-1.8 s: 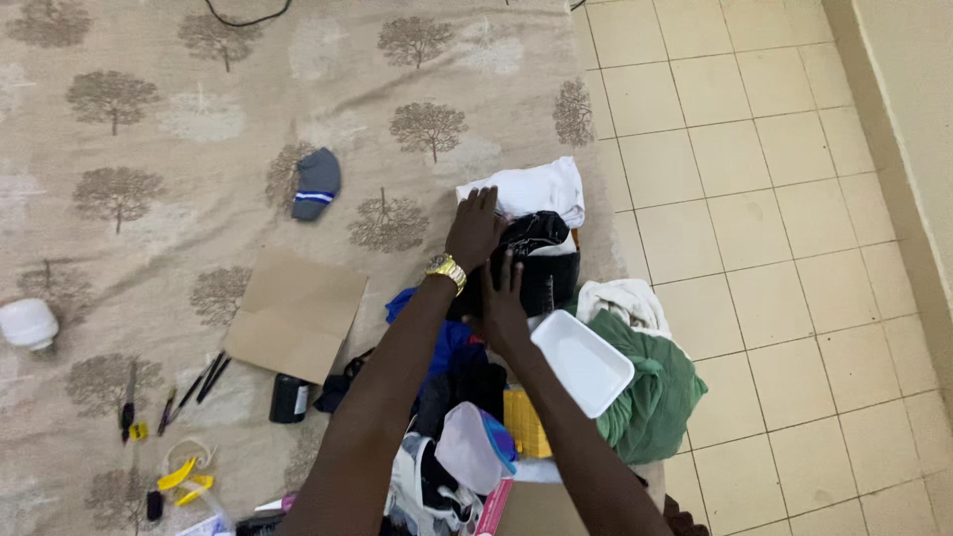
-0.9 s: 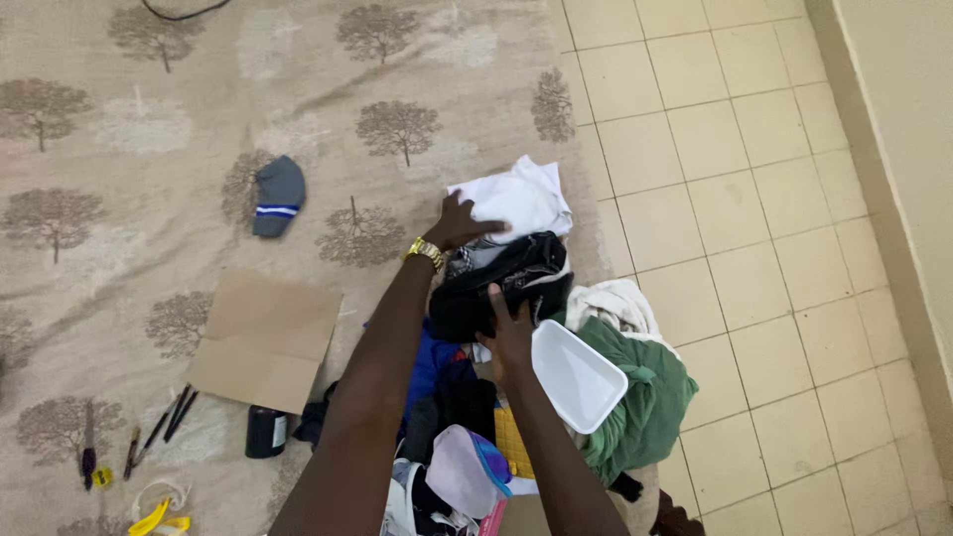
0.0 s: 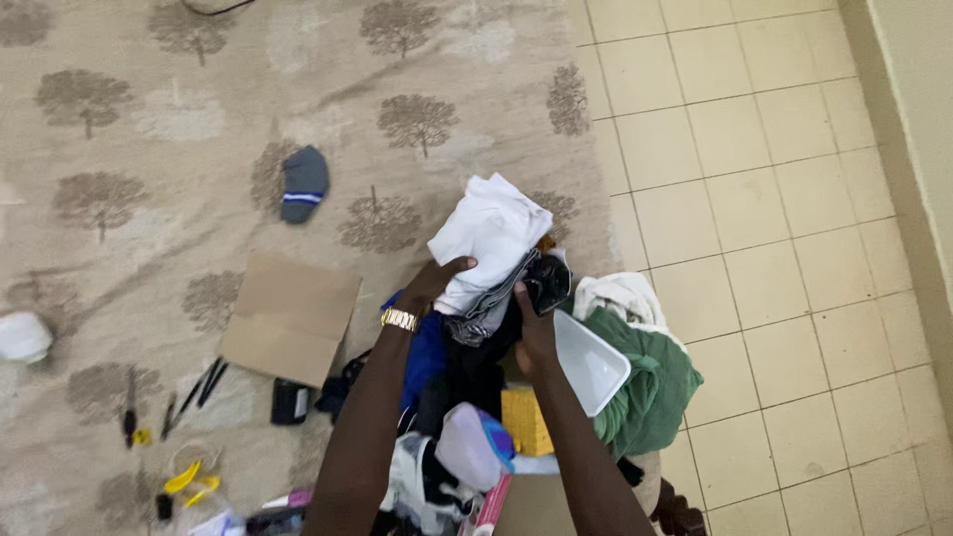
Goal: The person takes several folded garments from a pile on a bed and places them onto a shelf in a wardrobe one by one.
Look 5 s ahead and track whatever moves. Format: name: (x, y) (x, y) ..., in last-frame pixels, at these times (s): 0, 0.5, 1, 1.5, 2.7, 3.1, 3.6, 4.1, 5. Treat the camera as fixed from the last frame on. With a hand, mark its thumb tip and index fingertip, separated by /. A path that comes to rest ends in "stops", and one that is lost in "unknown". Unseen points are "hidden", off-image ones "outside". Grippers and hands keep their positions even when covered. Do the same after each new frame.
stack of folded white, black and brown clothes: (494, 261) (425, 270) (283, 275) (84, 316) (94, 251) (94, 251) (94, 251) (94, 251) hidden
left hand: (471, 265)/(469, 254) (358, 321)/(390, 310) (166, 405)/(199, 363) outside outside outside outside outside outside
right hand: (518, 288)/(524, 273) (451, 351)/(469, 310) (324, 388)/(336, 344) (100, 367)/(94, 346) (77, 354)/(90, 319) (46, 496)/(12, 457) outside outside outside

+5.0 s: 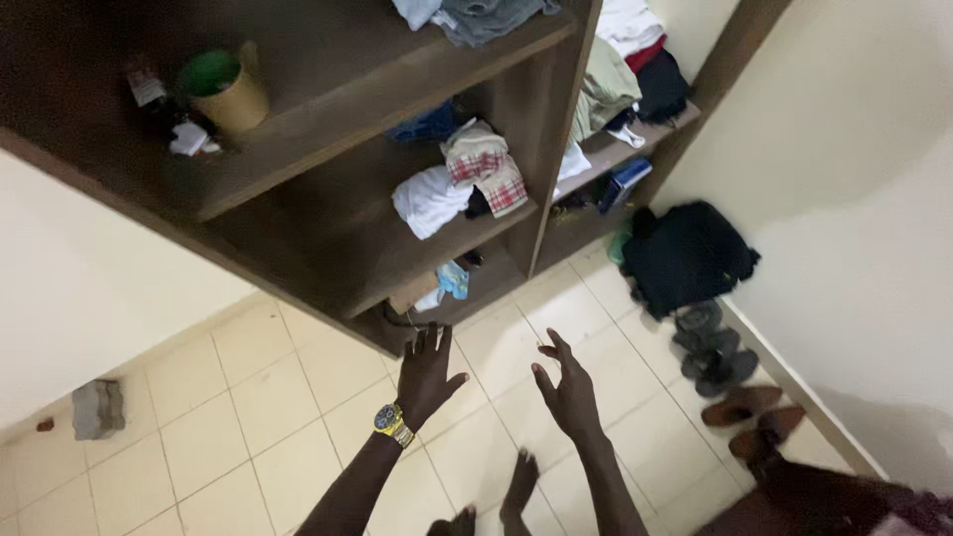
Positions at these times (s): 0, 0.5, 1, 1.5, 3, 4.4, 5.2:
bundle of denim, plaid, white and black clothes: (459, 171) (459, 171) (459, 171) (450, 183) (464, 192) (584, 230) (842, 394)
left hand: (466, 377)/(445, 323) (451, 297)/(435, 261) (424, 196)/(409, 164) (418, 194)/(403, 158) (427, 213)/(411, 185) (529, 259)/(526, 226) (698, 371)/(715, 360)
right hand: (533, 366)/(551, 328) (499, 286)/(506, 254) (470, 253)/(474, 208) (466, 217)/(475, 181) (484, 219)/(492, 175) (628, 291)/(625, 276) (873, 515)/(835, 476)

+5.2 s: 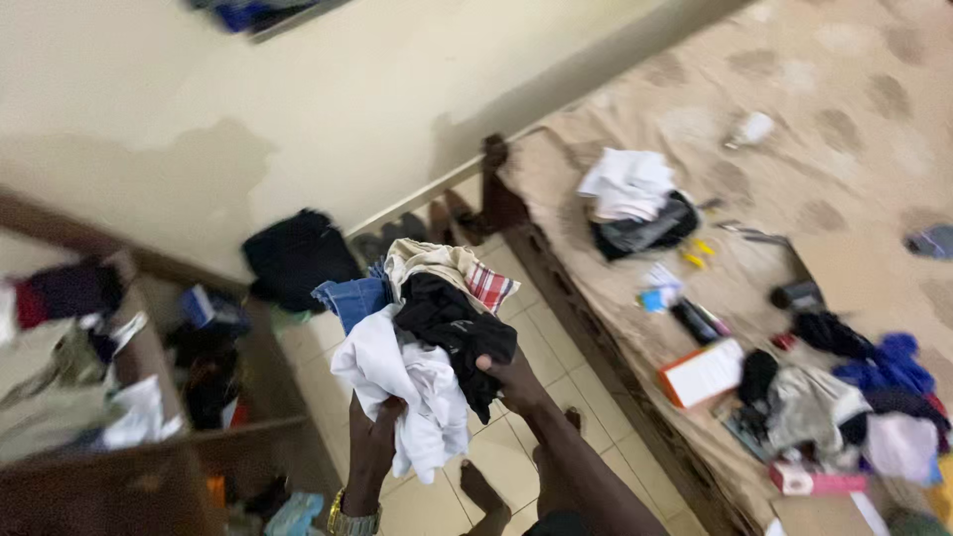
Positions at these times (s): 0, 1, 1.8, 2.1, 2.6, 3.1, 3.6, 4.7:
bundle of denim, plaid, white and black clothes: (420, 335) (740, 215) (836, 214) (858, 244) (844, 246) stops
small folded white ribbed garment: hidden hidden hidden hidden (723, 156) (723, 156) (726, 172) (810, 176)
left hand: (398, 403)/(397, 380) (723, 232)/(716, 215) (840, 220)/(831, 201) (844, 255)/(840, 229) (773, 276)/(790, 254) (744, 183)/(756, 146) (719, 183)/(726, 168) (821, 177)/(807, 155)
right hand: (479, 364)/(469, 350) (776, 255)/(764, 245) (834, 242)/(850, 247) (834, 266)/(884, 261) (827, 259)/(840, 235) (762, 268)/(785, 237) (764, 273)/(779, 243) (816, 189)/(827, 172)

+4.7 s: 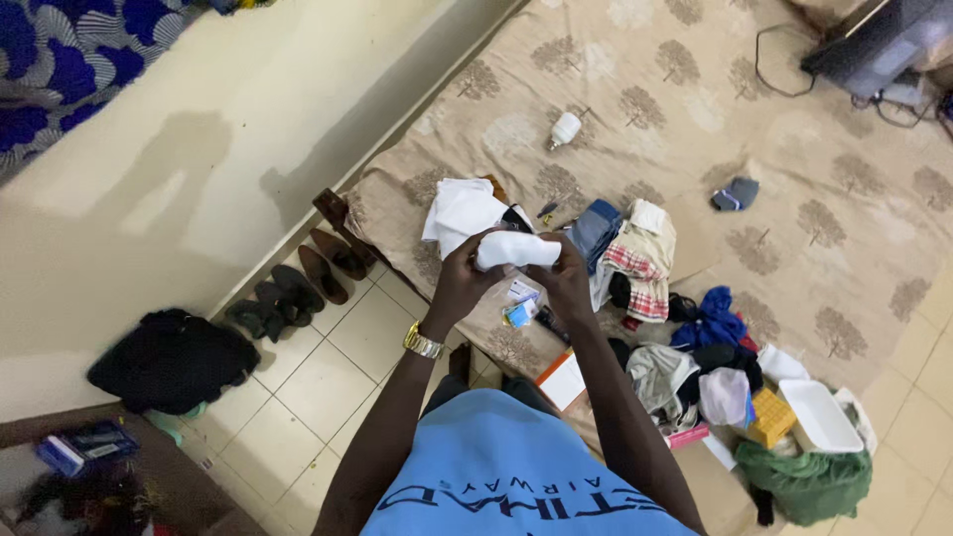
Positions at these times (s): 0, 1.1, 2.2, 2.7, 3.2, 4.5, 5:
small folded white ribbed garment: (517, 250) outside outside outside outside hidden hidden
left hand: (511, 268)/(502, 234) outside unknown
right hand: (525, 265)/(535, 239) outside outside outside outside outside outside

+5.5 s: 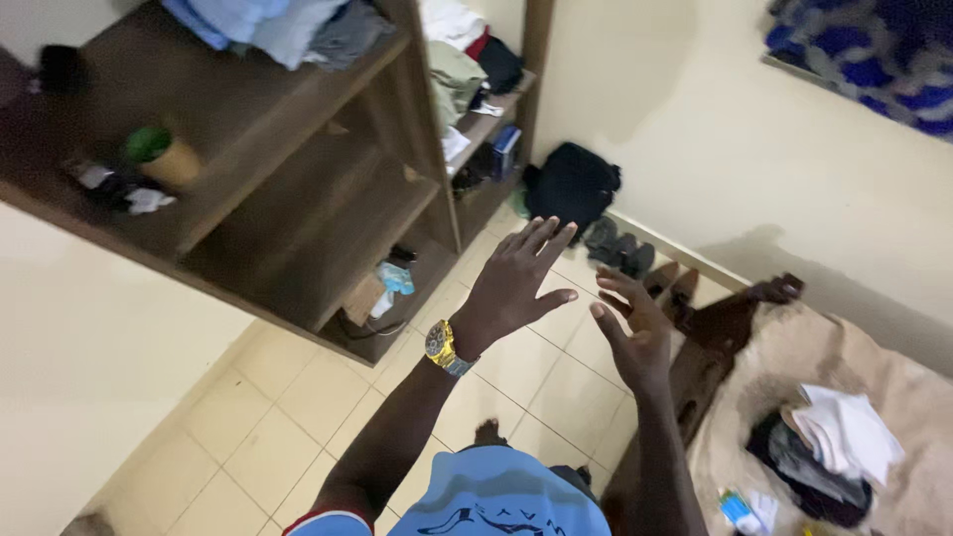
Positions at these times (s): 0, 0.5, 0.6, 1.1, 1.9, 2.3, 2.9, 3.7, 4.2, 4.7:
white garment with a label: hidden hidden hidden (841, 342) (841, 342) (825, 346) (862, 339) (883, 281) (854, 230) (819, 228)
left hand: (579, 300)/(570, 223) (742, 364)/(765, 298) (769, 368)/(798, 308) (835, 382)/(888, 347) (798, 353)/(836, 341) (779, 360)/(818, 335) (843, 342)/(865, 322) (905, 217)/(908, 223) (885, 171)/(898, 174) (821, 171)/(832, 175)
right hand: (595, 306)/(600, 281) (749, 356)/(773, 334) (780, 363)/(808, 341) (857, 371)/(889, 358) (802, 365)/(819, 356) (818, 380)/(819, 382) (888, 342)/(892, 330) (908, 268)/(921, 254) (845, 275)/(870, 238) (825, 253)/(824, 239)

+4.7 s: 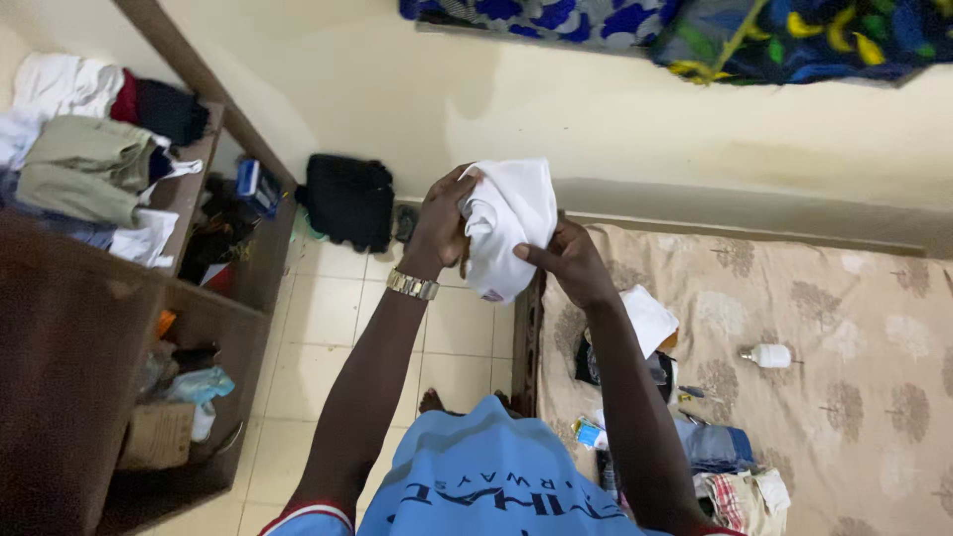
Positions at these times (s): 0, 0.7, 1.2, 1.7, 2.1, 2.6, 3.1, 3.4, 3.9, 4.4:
white garment with a label: (508, 226) (451, 270) (389, 316) (319, 327) (204, 358) outside outside outside outside outside
left hand: (474, 170)/(492, 166) (438, 287)/(413, 231) (374, 318)/(365, 303) (270, 328)/(274, 313) (171, 371)/(175, 354) outside outside outside outside outside
right hand: (519, 256)/(521, 231) (469, 269)/(464, 243) (415, 315)/(406, 271) (329, 293)/(322, 275) (214, 336)/(190, 314) outside outside outside outside outside

